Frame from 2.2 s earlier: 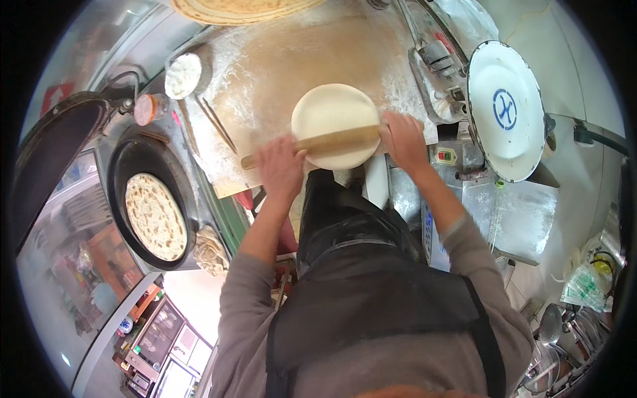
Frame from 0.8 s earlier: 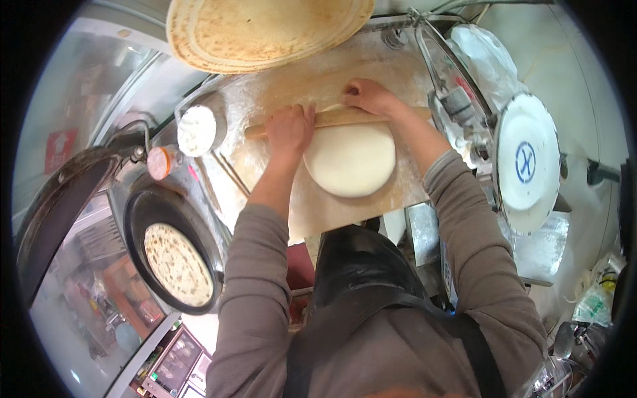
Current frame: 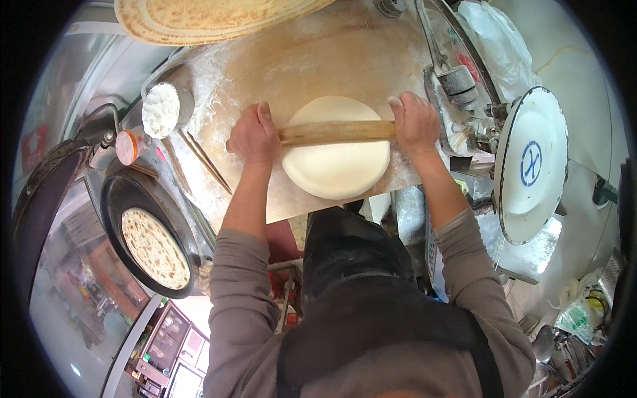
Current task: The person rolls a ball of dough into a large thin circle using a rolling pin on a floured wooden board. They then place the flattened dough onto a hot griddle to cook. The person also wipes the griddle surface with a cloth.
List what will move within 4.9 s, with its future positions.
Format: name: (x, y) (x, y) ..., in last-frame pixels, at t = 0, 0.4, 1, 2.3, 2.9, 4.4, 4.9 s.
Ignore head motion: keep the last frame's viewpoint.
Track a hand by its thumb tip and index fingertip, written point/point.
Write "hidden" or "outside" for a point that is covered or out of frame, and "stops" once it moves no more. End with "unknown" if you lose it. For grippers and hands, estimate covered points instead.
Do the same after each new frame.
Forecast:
wooden rolling pin: (330, 132) (327, 131) (322, 96) (331, 126) (333, 135) (322, 101) (380, 113)
round raw dough sheet: (335, 148) (335, 148) (329, 131) (338, 149) (337, 145) (324, 135) (324, 135)
left hand: (262, 106)/(262, 117) (275, 133)/(263, 126) (281, 88)/(265, 93) (275, 121)/(267, 129) (293, 151)/(282, 134) (256, 79)/(255, 97) (264, 200)/(248, 178)
right hand: (387, 95)/(399, 98) (390, 118)/(397, 112) (328, 61)/(333, 64) (389, 111)/(398, 113) (353, 98)/(360, 102) (382, 68)/(393, 76) (401, 169)/(420, 169)

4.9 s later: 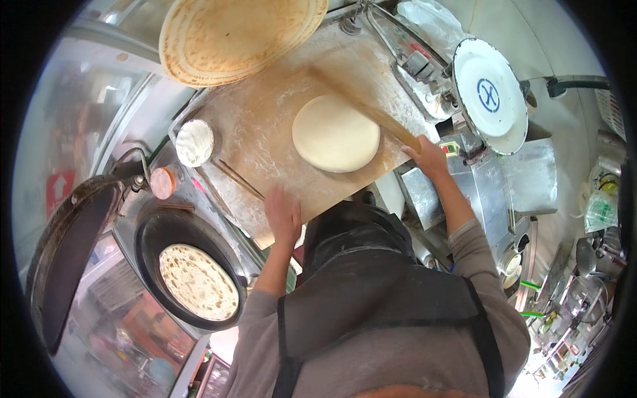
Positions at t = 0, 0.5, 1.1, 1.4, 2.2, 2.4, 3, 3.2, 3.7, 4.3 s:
wooden rolling pin: (370, 109) (401, 144) stops
round raw dough sheet: (336, 133) (336, 133) (336, 133) (336, 133) (336, 133) (336, 133) (342, 134) (337, 137) (363, 153) (511, 202)
browned flatbread: (198, 283) (198, 283) (202, 279) (206, 273) (183, 278) (183, 278) (183, 278) hidden hidden hidden
left hand: (298, 203)/(281, 186) (320, 278)/(317, 273) (342, 293)/(345, 289) (337, 292)/(340, 288) (321, 297)/(324, 294) (313, 297)/(313, 292) (320, 120)/(303, 98) (321, 114)/(306, 105) (323, 136)/(316, 122) (510, 177)/(504, 166)
right hand: (401, 147)/(417, 144) (355, 140)/(349, 125) (186, 237)/(179, 219) (180, 234)/(187, 223) (242, 302)/(234, 301) (283, 289)/(272, 286) (452, 160)/(462, 148) (456, 153)/(465, 139) (440, 148)/(451, 135) (493, 215)/(492, 209)

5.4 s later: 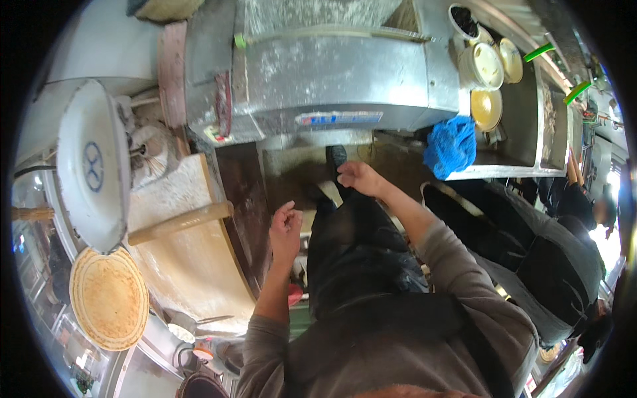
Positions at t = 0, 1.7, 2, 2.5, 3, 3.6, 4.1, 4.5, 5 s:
round raw dough sheet: hidden (324, 154) (328, 158) (328, 162) (345, 147) outside outside (323, 4) (327, 101)
left hand: (298, 215)/(293, 205) (283, 139)/(284, 139) (290, 145)/(288, 143) (301, 145)/(295, 140) (286, 150)/(280, 142) outside outside (211, 71)/(189, 62) (290, 249)/(286, 241)
right hand: (340, 180)/(340, 174) (359, 142)/(362, 146) (361, 145)/(365, 138) (345, 144)/(350, 129) (395, 145)/(382, 122) outside outside (318, 185)/(309, 170) (312, 251)/(305, 241)

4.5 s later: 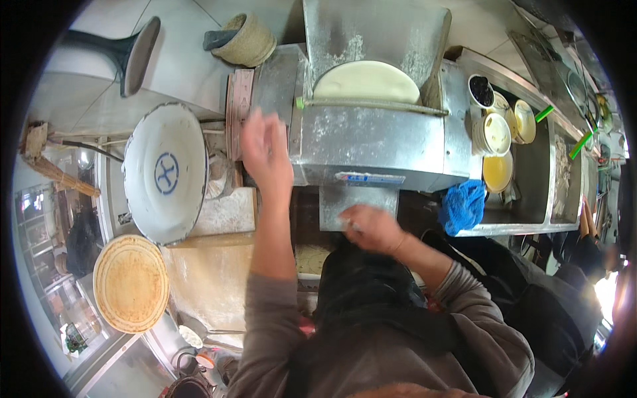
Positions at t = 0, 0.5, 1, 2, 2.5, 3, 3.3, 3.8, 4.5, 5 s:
wooden rolling pin: (214, 241) (214, 241) (214, 241) (214, 241) (214, 241) (214, 241) (214, 241) (199, 247) (169, 305) (169, 305)
round raw dough sheet: (366, 86) (362, 160) (360, 192) (341, 254) (218, 299) (230, 280) (233, 279) (236, 280) (242, 268) (242, 262)
left hand: (279, 127)/(261, 114) (312, 283)/(309, 276) (334, 187)/(329, 188) (293, 263)/(296, 263) (237, 328)/(239, 321) (246, 318)/(256, 306) (247, 318)/(258, 307) (250, 319)/(260, 310) (255, 298)/(266, 290) (241, 302)/(248, 294)
right hand: (347, 230)/(341, 218) (331, 287)/(327, 278) (360, 266)/(361, 261) (372, 233)/(365, 224) (255, 284)/(258, 282) (281, 154)/(260, 136) (289, 153)/(262, 135) (259, 227)/(236, 218) (199, 325)/(196, 321) (183, 295)/(179, 296)

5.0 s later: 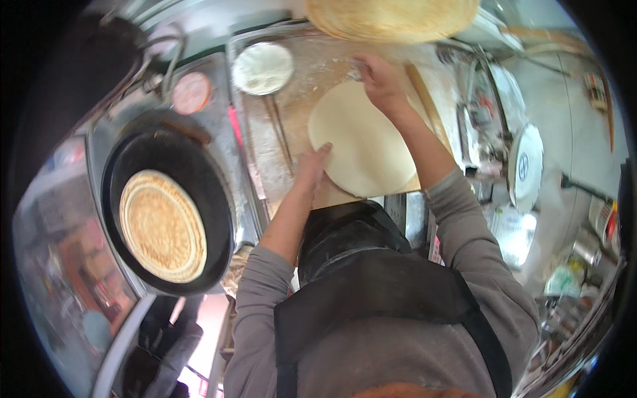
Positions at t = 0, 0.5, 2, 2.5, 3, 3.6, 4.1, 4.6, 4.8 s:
wooden rolling pin: (430, 111) (430, 111) (449, 153) (423, 164) (416, 116) (409, 58) (443, 140) (430, 161) (426, 119)
left hand: (327, 148)/(330, 152) (297, 184)/(293, 179) (327, 195)/(307, 179) (321, 138)/(307, 127) (346, 120)/(335, 97) (338, 64)/(324, 55) (328, 167)/(316, 160) (333, 140)/(319, 125) (326, 85)/(315, 80)
right hand: (361, 76)/(354, 66) (340, 167)/(348, 132) (434, 175)/(441, 162) (420, 149)/(430, 134) (411, 140)/(418, 121) (397, 77)/(407, 68) (423, 163)/(419, 148) (421, 142)/(431, 131) (417, 97)/(426, 91)

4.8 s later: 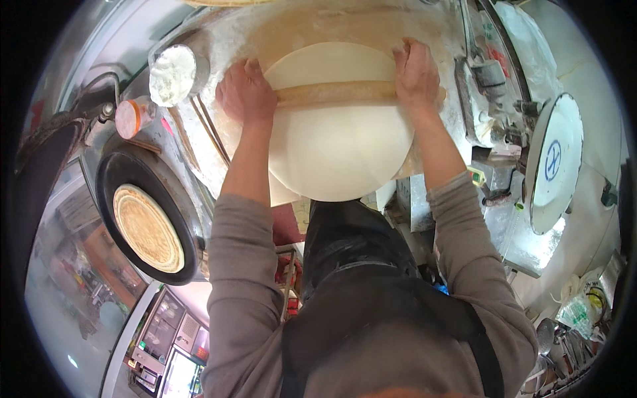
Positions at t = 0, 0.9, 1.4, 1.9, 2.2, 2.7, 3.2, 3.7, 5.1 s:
wooden rolling pin: (336, 95) (331, 36) (392, 70) (348, 146) (336, 90) (335, 72) (335, 48) (401, 105) (329, 29)
round raw dough sheet: (338, 121) (338, 121) (331, 100) (338, 115) (338, 115) (338, 115) (339, 98) (338, 117) (338, 117)
left hand: (258, 64)/(249, 60) (281, 32)/(258, 20) (293, 154)/(298, 149) (284, 150)/(264, 135) (253, 57)/(241, 57) (267, 67)/(260, 65) (272, 79)/(241, 72) (275, 158)/(257, 142) (275, 28)/(262, 25)
right hand: (389, 53)/(404, 44) (368, 39)/(381, 29) (408, 125)/(404, 104) (403, 136)/(417, 116) (381, 53)/(397, 36) (395, 56)/(403, 42) (371, 63)/(381, 47) (418, 166)/(418, 144) (378, 24)/(389, 14)

